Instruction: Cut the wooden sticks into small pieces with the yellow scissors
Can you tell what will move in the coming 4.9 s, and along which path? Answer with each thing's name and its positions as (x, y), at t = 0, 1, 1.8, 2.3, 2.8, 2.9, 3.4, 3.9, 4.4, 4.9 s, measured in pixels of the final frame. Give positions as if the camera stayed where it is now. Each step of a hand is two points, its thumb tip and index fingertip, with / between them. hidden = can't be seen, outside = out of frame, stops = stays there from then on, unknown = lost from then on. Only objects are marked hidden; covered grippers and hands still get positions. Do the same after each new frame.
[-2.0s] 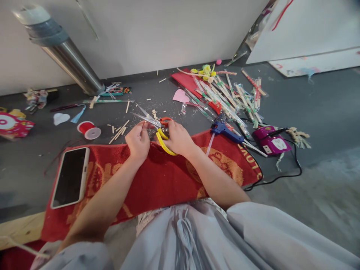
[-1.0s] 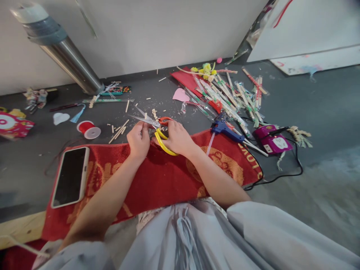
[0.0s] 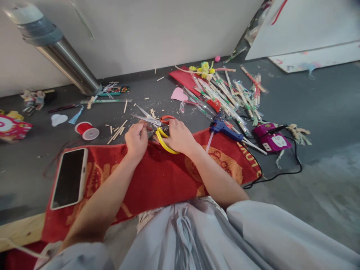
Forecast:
yellow and red handled scissors: (159, 126) (160, 127) (162, 120) (160, 122) (158, 122) (158, 121) (158, 121) (161, 119) (164, 117) (164, 118)
thin wooden stick: (146, 119) (148, 119) (148, 108) (144, 109) (143, 109) (137, 96) hidden hidden hidden hidden
left hand: (145, 126)/(149, 132) (144, 127)/(149, 133) (158, 138)/(151, 114) (174, 158)/(161, 118) unknown
right hand: (153, 136)/(165, 125) (152, 137)/(165, 126) (154, 126)/(162, 134) (151, 128)/(156, 138) (148, 129)/(155, 138) (149, 127)/(155, 137) (149, 126)/(158, 137) (152, 124)/(159, 135) (153, 121)/(161, 134) (155, 119)/(161, 132)

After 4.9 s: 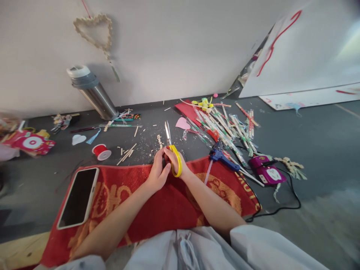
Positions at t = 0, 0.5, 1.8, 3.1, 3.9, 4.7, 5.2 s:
yellow and red handled scissors: (170, 146) (188, 145) hidden (189, 139) (188, 138) (186, 138) (184, 139)
small glued wooden stick piece: hidden hidden hidden hidden hidden (151, 101) (138, 116)
left hand: (169, 164)/(167, 149) (162, 165)/(170, 163) (168, 137)/(168, 137) (147, 127)/(148, 130) unknown
right hand: (163, 148)/(167, 158) (184, 142)/(178, 152) unknown

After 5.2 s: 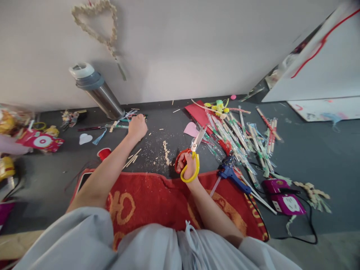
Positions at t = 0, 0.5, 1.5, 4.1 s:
small glued wooden stick piece: (145, 117) (138, 109) hidden hidden
left hand: (142, 121)/(143, 120) (137, 112)/(135, 110) (161, 94)/(160, 92) unknown

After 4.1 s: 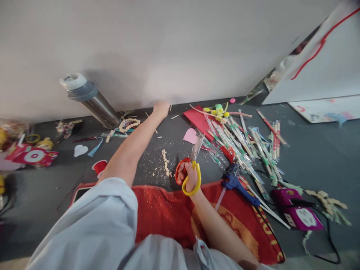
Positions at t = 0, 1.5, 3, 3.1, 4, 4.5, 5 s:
wooden heart ornament with tassel: (129, 124) (129, 124) (133, 123) (134, 123) (115, 102) (109, 102) (103, 133)

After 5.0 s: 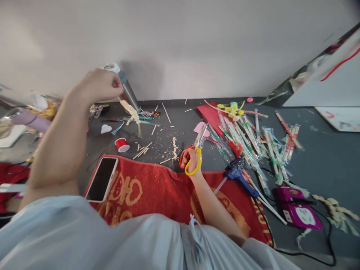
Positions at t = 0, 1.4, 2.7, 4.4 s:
wooden heart ornament with tassel: (130, 111) (149, 110) (149, 110) hidden
left hand: (119, 89)/(120, 91) (144, 109)/(142, 108) (148, 120)/(148, 120) unknown

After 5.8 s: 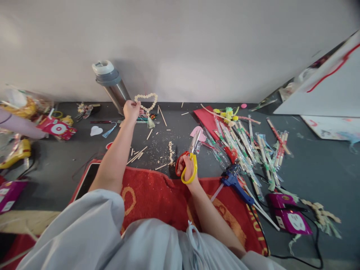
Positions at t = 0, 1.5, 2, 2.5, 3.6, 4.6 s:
wooden heart ornament with tassel: (146, 102) (149, 98) (151, 103) (153, 106) (148, 97) (157, 111)
left hand: (139, 102)/(138, 103) (143, 99)/(142, 100) (143, 100)/(142, 101) (149, 101)/(146, 102) (145, 97)/(143, 96) (148, 106)/(148, 99)

